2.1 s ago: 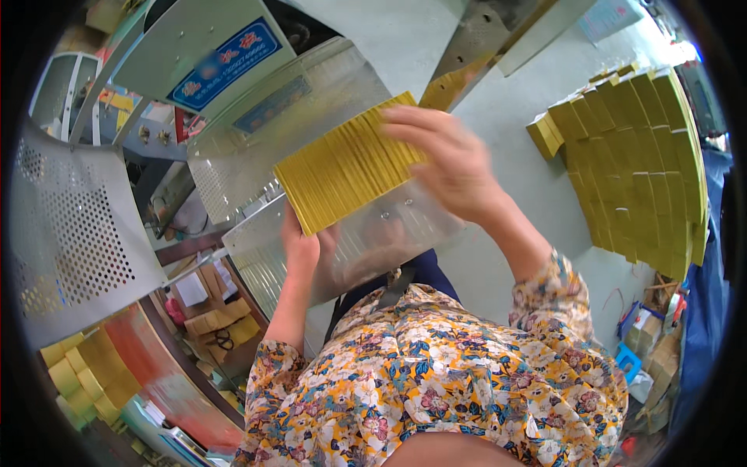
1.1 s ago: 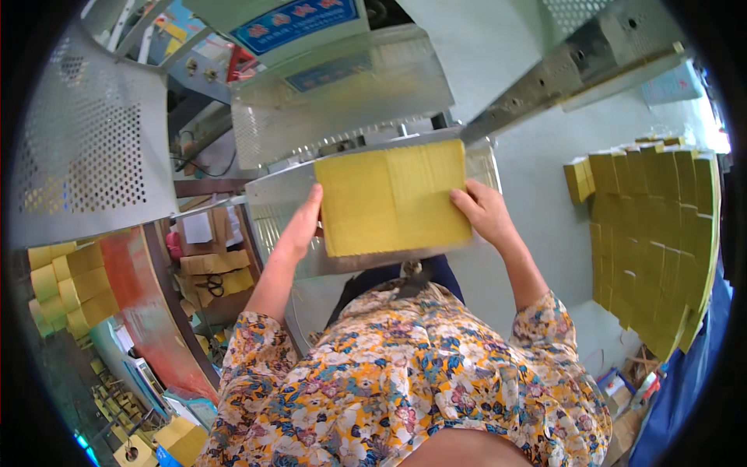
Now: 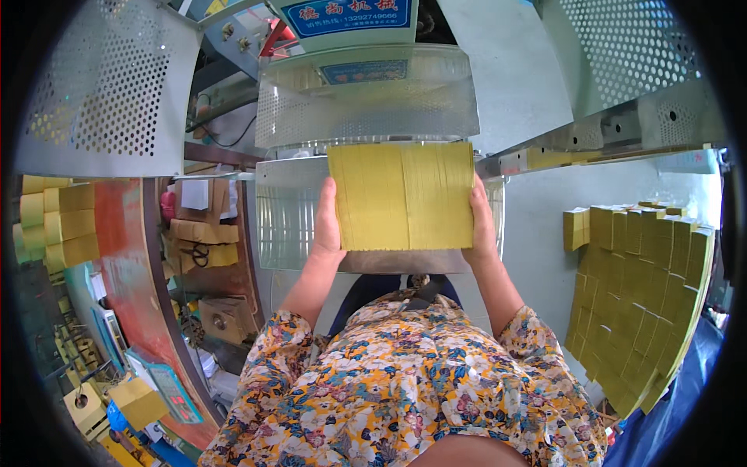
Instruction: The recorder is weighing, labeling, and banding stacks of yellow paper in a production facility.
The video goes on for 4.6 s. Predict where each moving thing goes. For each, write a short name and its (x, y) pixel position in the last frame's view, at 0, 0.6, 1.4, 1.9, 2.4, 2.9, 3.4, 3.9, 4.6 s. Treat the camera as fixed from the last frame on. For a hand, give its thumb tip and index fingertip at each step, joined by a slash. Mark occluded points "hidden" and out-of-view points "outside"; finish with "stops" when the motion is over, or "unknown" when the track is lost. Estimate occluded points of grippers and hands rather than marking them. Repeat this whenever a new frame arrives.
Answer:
stack of yellow paper: (403, 196) (397, 143) (411, 141) (418, 141) (405, 159) (389, 190) (394, 184) (382, 226) (563, 337)
left hand: (329, 179)/(358, 170) (336, 134)/(348, 123) (353, 137)/(362, 125) (361, 134)/(374, 127) (332, 155)/(348, 146) (322, 184)/(323, 179) (315, 167)/(323, 164) (305, 212)/(318, 210) (559, 293)/(556, 294)
right hand: (475, 189)/(464, 166) (475, 136)/(463, 120) (471, 137)/(465, 119) (470, 137)/(455, 124) (453, 153)/(449, 131) (462, 190)/(461, 183) (463, 174)/(458, 177) (439, 224)/(435, 215) (556, 344)/(553, 335)

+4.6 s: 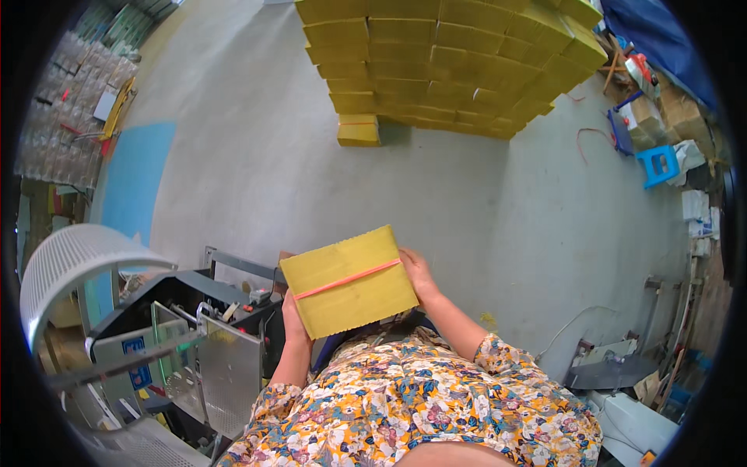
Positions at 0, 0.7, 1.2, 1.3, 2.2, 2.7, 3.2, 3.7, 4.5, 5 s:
stack of yellow paper: (349, 281) (398, 127) (402, 133) (398, 130) (399, 133) (396, 132) (396, 132) hidden hidden hidden
left hand: (293, 285)/(306, 278) (374, 122)/(379, 131) (390, 137)/(389, 141) (387, 136)/(382, 139) (386, 148)/(385, 147) (365, 165)/(361, 165) (373, 303)/(372, 308) (480, 287)/(481, 287) outside outside
right hand: (400, 254)/(392, 251) (435, 141)/(428, 148) (428, 138)/(422, 144) (425, 137)/(423, 144) (418, 150)/(417, 154) (413, 174)/(408, 167) (429, 196)/(426, 196) (355, 223)/(352, 221) (345, 424)/(349, 419) outside

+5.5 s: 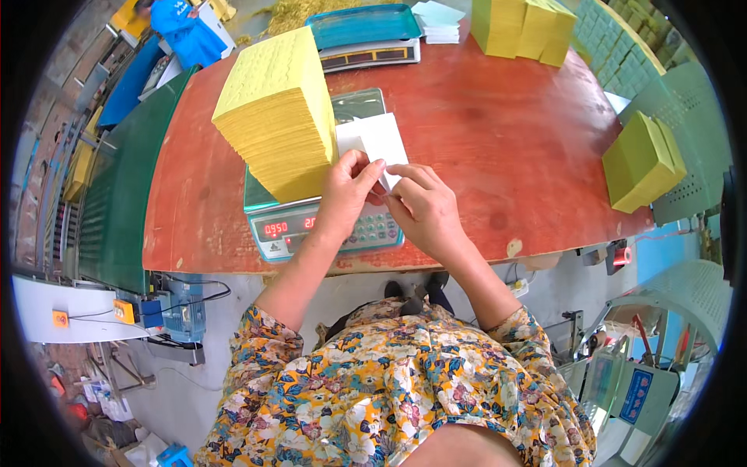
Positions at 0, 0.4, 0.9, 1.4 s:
folded white paper slip: (377, 152) (376, 181) stops
white paper sheet: hidden (386, 142) (375, 128) (375, 126)
left hand: (383, 162)/(378, 170) (372, 172)/(367, 151) stops
right hand: (393, 194)/(401, 192) (414, 170)/(413, 159) (408, 158)/(399, 143) (400, 158)/(390, 142)

